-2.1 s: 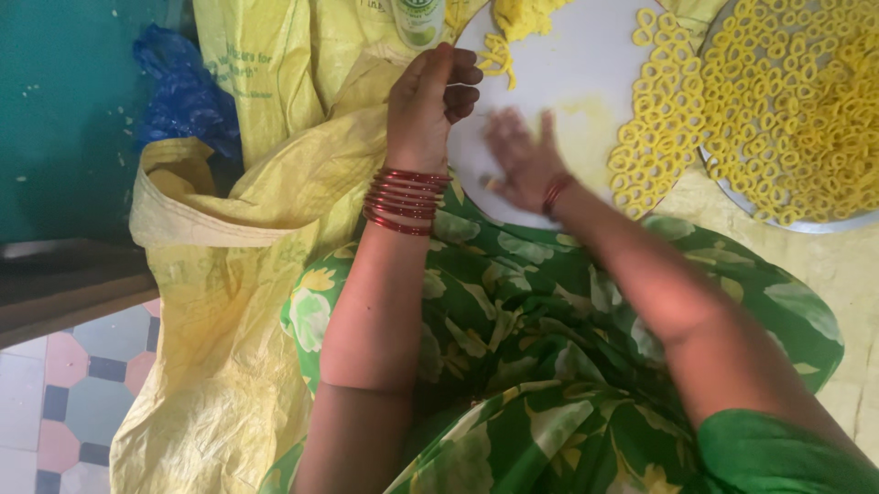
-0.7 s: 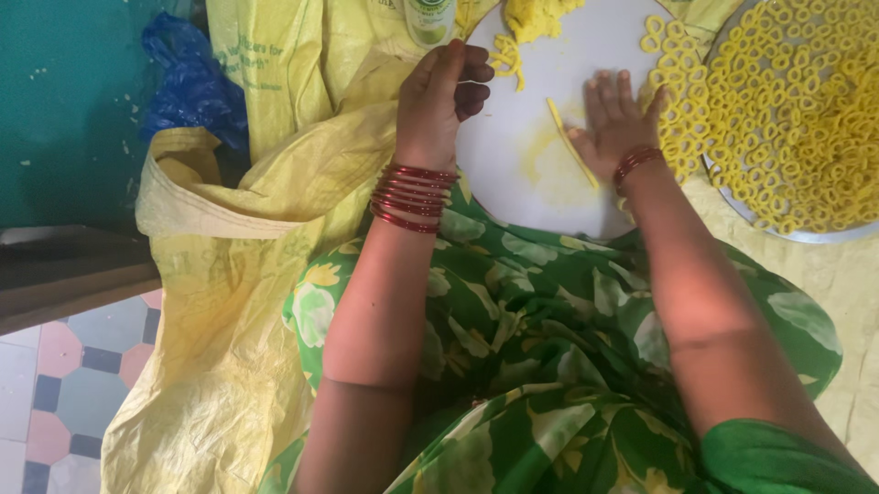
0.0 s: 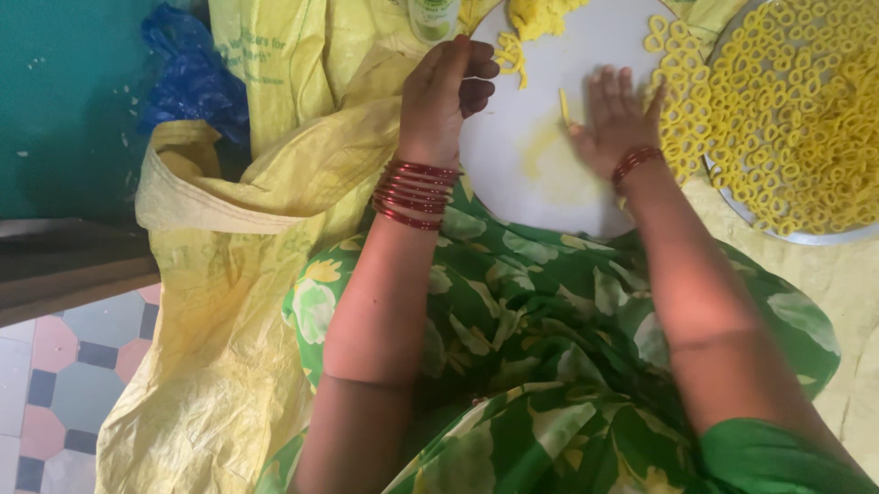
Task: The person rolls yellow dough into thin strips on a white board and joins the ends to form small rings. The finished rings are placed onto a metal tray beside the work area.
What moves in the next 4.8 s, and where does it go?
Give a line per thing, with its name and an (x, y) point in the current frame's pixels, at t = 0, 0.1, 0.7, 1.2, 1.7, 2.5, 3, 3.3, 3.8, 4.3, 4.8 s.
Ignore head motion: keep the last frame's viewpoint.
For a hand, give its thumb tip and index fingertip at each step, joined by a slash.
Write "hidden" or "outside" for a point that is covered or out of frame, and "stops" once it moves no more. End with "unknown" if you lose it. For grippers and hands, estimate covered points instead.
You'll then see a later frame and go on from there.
yellow dough strip: (571, 132) (572, 133) hidden hidden (563, 130) (567, 129) (570, 129) (556, 140) (531, 161) (546, 153) (536, 167)
right hand: (569, 126)/(592, 78) (576, 122)/(598, 71) (518, 161)/(526, 109) (519, 151)/(538, 98) (568, 113)/(588, 67) (493, 181)/(492, 126) (585, 110)/(605, 66) (498, 181)/(504, 130) (575, 170)/(604, 119) (529, 198)/(567, 157) (508, 237)/(538, 189)

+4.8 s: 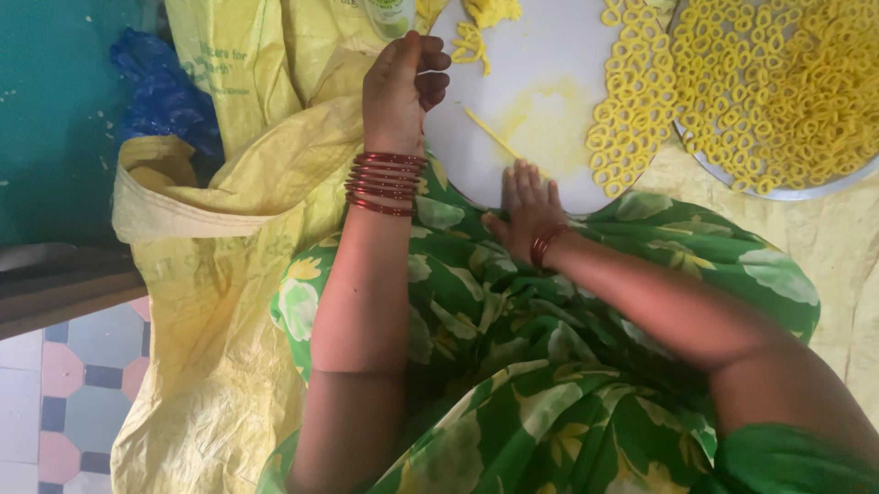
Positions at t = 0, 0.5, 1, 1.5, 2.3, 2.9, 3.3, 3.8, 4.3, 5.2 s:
yellow dough strip: (500, 143) (498, 141) (503, 140) (488, 135) (488, 135) (493, 154) (474, 97) (499, 151) (493, 122) (506, 129)
left hand: (409, 36)/(433, 47) (412, 37)/(435, 49) (413, 35)/(436, 45) (410, 29)/(435, 41) (403, 26)/(432, 37) (402, 16)/(431, 24) (401, 16)/(432, 25) (404, 20)/(433, 27) (401, 25)/(430, 33) (411, 33)/(436, 41)
right hand: (486, 217)/(511, 169) (484, 211)/(506, 163) (494, 191)/(525, 147) (479, 231)/(489, 180) (470, 206)/(487, 159) (449, 188)/(466, 138) (469, 115)/(492, 71) (473, 219)/(486, 174) (481, 162)/(509, 118) (500, 178)/(531, 138)

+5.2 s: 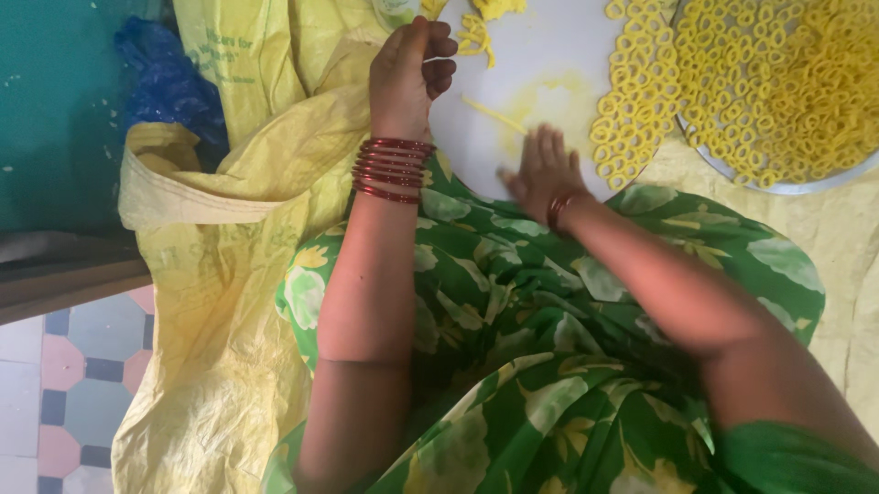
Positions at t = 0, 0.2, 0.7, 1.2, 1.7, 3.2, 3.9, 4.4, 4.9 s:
yellow dough strip: (510, 122) (502, 145) (520, 147) (517, 146) (514, 145) (516, 155) stops
small yellow dough ring: hidden hidden hidden hidden (533, 150) (530, 123) (527, 119) (517, 117) (551, 150)
left hand: (417, 22)/(442, 32) (441, 36)/(456, 44) (506, 144)/(507, 129) (515, 156)/(519, 140) (491, 138)/(507, 126) (525, 128)/(527, 113) (519, 125)/(518, 109) (511, 122)/(510, 117) (536, 155)/(538, 147)
right hand: (503, 172)/(534, 131) (532, 167)/(535, 138) (531, 159)/(539, 150) (533, 146)/(529, 150) (539, 136)/(532, 136) (539, 122)/(534, 107) (541, 118)/(535, 91) (544, 120)/(534, 99) (572, 161)/(566, 154)

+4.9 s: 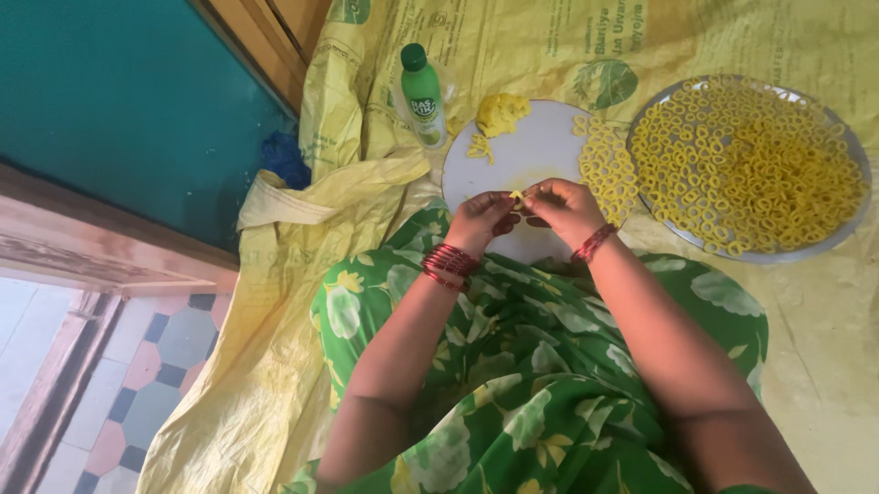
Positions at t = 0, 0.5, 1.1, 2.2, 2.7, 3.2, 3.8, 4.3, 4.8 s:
small yellow dough ring: (516, 196) (534, 222) (525, 258) (510, 238) (493, 186) (508, 207) (538, 216) (586, 229) (582, 228)
left hand: (507, 201)/(512, 198) (516, 229)/(527, 223) (497, 255)/(514, 251) (466, 239)/(499, 235) (486, 193)/(489, 189) (471, 205)/(503, 209) (499, 202)/(531, 214) (562, 303)/(546, 301) (570, 304)/(569, 284)
right hand: (528, 200)/(526, 197) (550, 226)/(543, 216) (569, 276)/(548, 246) (549, 283)/(546, 232) (542, 190)/(549, 135) (602, 196)/(596, 194) (552, 215)/(554, 197) (578, 244)/(585, 227) (576, 243)/(582, 222)

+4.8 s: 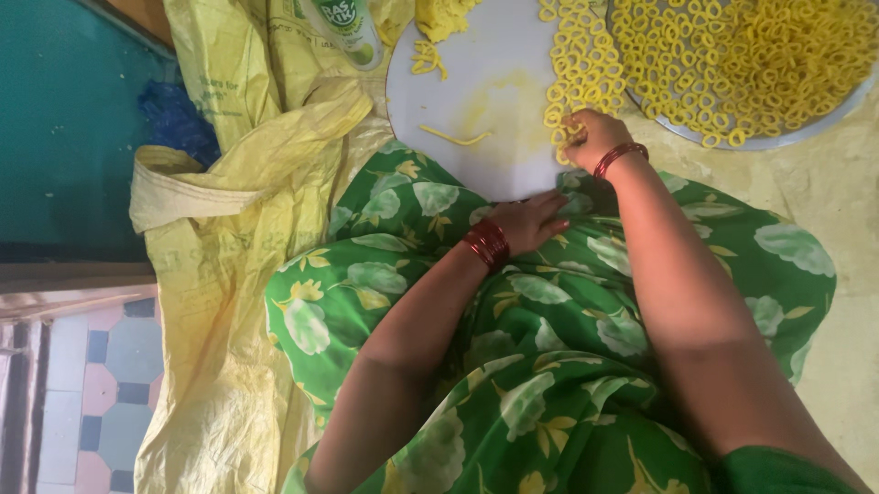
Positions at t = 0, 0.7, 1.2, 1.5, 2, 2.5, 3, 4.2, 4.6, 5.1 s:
yellow dough strip: (456, 140) (456, 140) (456, 140) (462, 143) (472, 145) (495, 142) (473, 150) (507, 180) stops
left hand: (563, 227)/(561, 202) (568, 221)/(548, 223) (513, 183)/(509, 180) (446, 153)/(450, 127) (464, 150)/(463, 143) (488, 146)/(487, 140) (482, 149)/(481, 134) (495, 149)/(495, 139) (482, 140)/(487, 135) (482, 143)/(483, 133)
right hand: (565, 151)/(571, 124) (574, 166)/(574, 139) (574, 125)/(579, 106) (546, 123)/(542, 106) (525, 140)/(520, 121) (504, 152)/(502, 131) (522, 148)/(510, 132) (521, 133)/(523, 132) stops

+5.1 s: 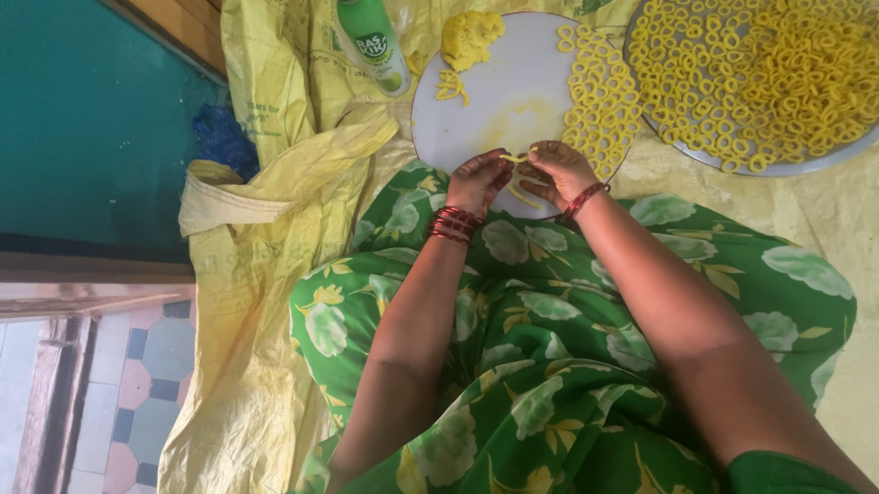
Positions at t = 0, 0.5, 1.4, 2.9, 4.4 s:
right hand: (534, 156)/(537, 150) (530, 158)/(532, 150) (526, 163)/(523, 153) stops

